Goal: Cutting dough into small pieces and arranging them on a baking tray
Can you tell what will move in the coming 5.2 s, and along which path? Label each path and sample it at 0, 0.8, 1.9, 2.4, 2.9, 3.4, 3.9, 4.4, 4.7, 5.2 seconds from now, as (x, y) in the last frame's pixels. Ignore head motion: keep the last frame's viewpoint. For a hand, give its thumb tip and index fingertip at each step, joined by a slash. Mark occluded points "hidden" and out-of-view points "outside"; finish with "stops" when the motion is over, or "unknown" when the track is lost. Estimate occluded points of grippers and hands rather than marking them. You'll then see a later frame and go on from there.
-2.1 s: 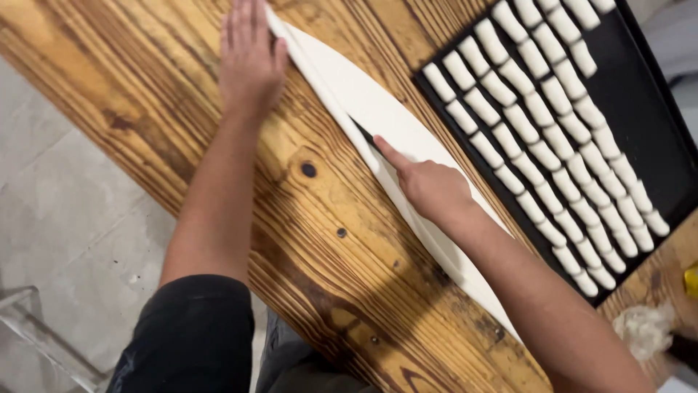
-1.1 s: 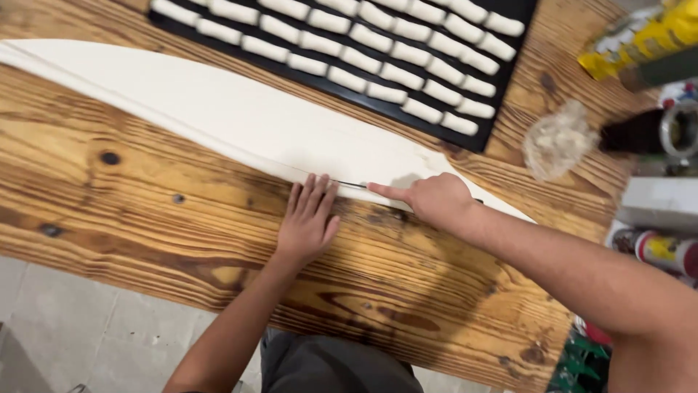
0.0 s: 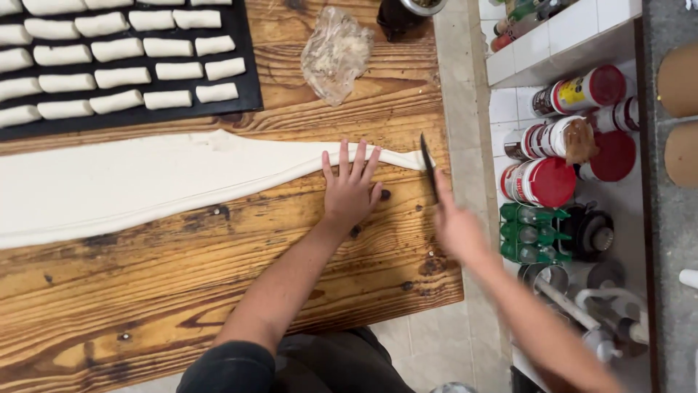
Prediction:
black-bladed kitchen knife: (432, 180) (399, 245) hidden hidden (140, 309) outside outside outside outside outside
lumpy dough end scrap: (409, 160) (409, 160) (212, 342) outside outside outside outside outside stops
left hand: (378, 184)/(378, 149) (381, 186)/(383, 153) (191, 342)/(195, 362) outside outside outside outside outside outside outside
right hand: (436, 212)/(431, 169) (403, 272)/(397, 241) unknown

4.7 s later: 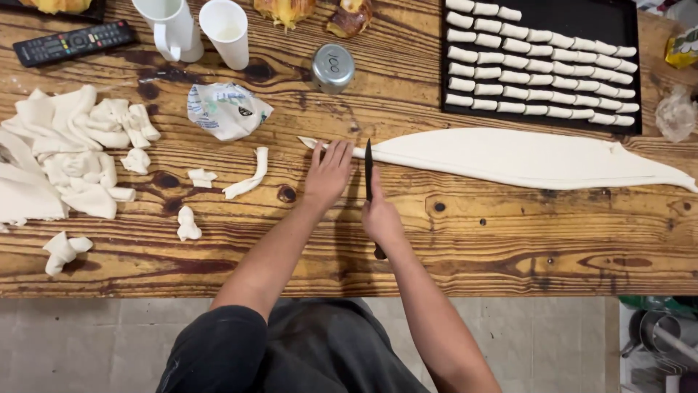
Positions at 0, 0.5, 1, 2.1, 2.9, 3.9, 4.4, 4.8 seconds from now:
black-bladed kitchen knife: (370, 190) (369, 193) (363, 202) (438, 194) (513, 209) (582, 220) (615, 213) (646, 217)
pointed dough end scrap: (327, 146) (317, 165) (265, 184) (261, 191) (261, 191) (261, 191) hidden hidden
left hand: (350, 169)/(351, 147) (328, 161)/(313, 165) (276, 184)/(263, 152) (375, 193)/(380, 162) (380, 209)/(381, 187) (390, 354)/(381, 343) (522, 287)/(516, 274) (535, 282)/(529, 270)
right hand: (367, 206)/(374, 170) (364, 207)/(369, 171) (357, 219)/(362, 182) (435, 213)/(444, 177) (512, 225)/(520, 190) (579, 244)/(587, 211) (614, 235)/(617, 205) (650, 231)/(654, 199)

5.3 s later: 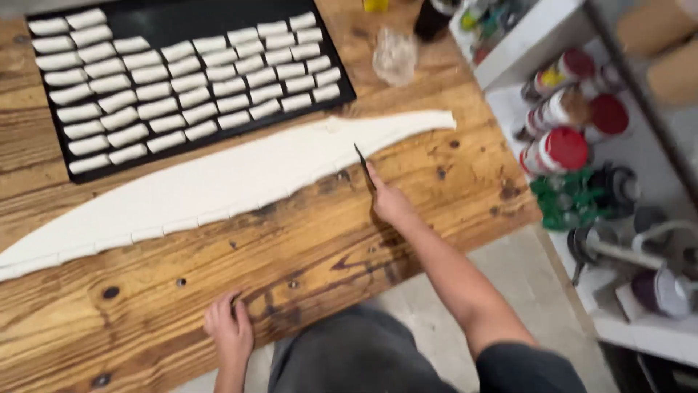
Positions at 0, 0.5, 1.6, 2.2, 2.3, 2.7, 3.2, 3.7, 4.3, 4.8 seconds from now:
black-bladed kitchen knife: (368, 174) (397, 144) (449, 128) (491, 188) (491, 187) (480, 187) (427, 175) (444, 179) stops
small rolled dough piece: outside outside outside outside outside outside outside outside (14, 256) (99, 332)
small rolled dough piece: (38, 263) (38, 263) (38, 263) (38, 263) (38, 263) (38, 263) (38, 263) (38, 263) (47, 249) (118, 319)
left hand: (241, 302)/(240, 288) (325, 248)/(324, 239) (441, 135)/(439, 112) (466, 125)/(463, 100) (466, 118)/(460, 91) (432, 153)/(429, 130) (269, 348)/(242, 347) (56, 324)/(19, 316) outside (95, 325)/(106, 326)
right hand: (377, 190)/(367, 156) (417, 162)/(409, 130) (468, 132)/(462, 103) (498, 181)/(499, 166) (499, 187)/(502, 172) (494, 193)/(490, 176) (429, 178)/(426, 166) (170, 284)/(147, 260) (17, 264)/(13, 249) (99, 326)/(99, 317)

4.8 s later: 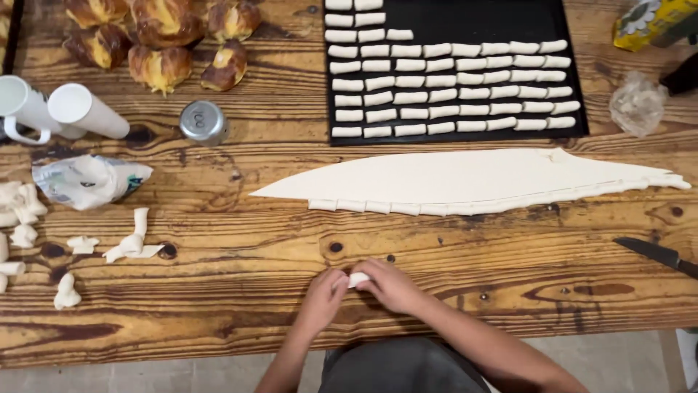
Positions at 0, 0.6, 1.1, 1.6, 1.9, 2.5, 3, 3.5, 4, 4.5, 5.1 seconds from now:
small rolled dough piece: (337, 284) (345, 281) (341, 288) (336, 294) (337, 279) (339, 252) (341, 231) (440, 27) (438, 35) (427, 34) (427, 34)
small rolled dough piece: (359, 279) (400, 280) (395, 276) (417, 286) (425, 278) (443, 263) (458, 250) (479, 37) (461, 33) stops
small rolled dough piece: (323, 204) (323, 204) (323, 204) (323, 204) (323, 204) (323, 204) (323, 204) (323, 204) (323, 204) (323, 204) (302, 201)
small rolled dough piece: (351, 205) (351, 205) (351, 205) (351, 205) (351, 205) (351, 205) (351, 205) (351, 205) (351, 205) (351, 205) (331, 200)
left hand: (345, 279)/(346, 281) (359, 288)/(359, 272) (361, 265)/(350, 239) (347, 292)/(338, 264) (349, 252)/(336, 226) (358, 241)/(349, 214) (344, 231)/(346, 224) (431, 39)/(439, 27) (426, 34)/(429, 35) (383, 226)/(387, 213) (318, 205)/(324, 195)
right hand: (356, 282)/(352, 273) (393, 285)/(396, 276) (391, 280)/(387, 255) (404, 282)/(405, 256) (395, 259)/(396, 233) (395, 253)/(393, 225) (457, 249)/(450, 240) (482, 42)/(479, 33) (463, 34)/(457, 33) (424, 203)/(423, 186) (338, 205)/(331, 196)

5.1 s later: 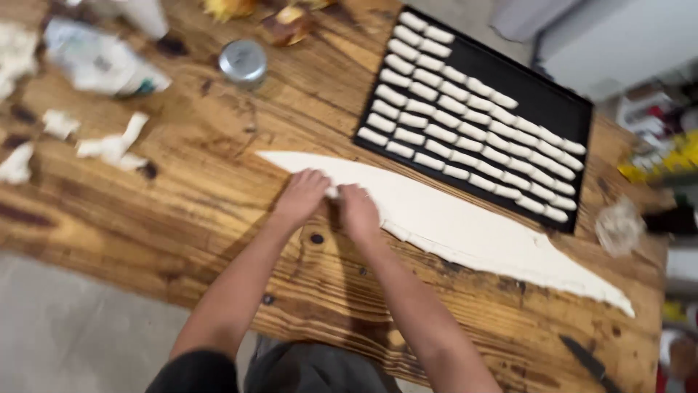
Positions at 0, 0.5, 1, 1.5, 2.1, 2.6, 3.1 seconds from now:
small rolled dough piece: (309, 182) (287, 242) (274, 253) (458, 154) (532, 113) stops
small rolled dough piece: (336, 193) (336, 265) (345, 284) (517, 210) (552, 122) (559, 124) (559, 124)
left hand: (322, 193)/(331, 186) (295, 244)/(294, 211) (281, 264)/(286, 247) (456, 170)/(458, 153) (524, 115)/(533, 107) (527, 147)/(534, 150) (394, 254)/(403, 231)
right hand: (341, 201)/(337, 190) (323, 269)/(340, 235) (342, 288)/(345, 269) (515, 216)/(516, 199) (549, 122)/(553, 116) (561, 148)/(554, 138) (414, 272)/(425, 242)

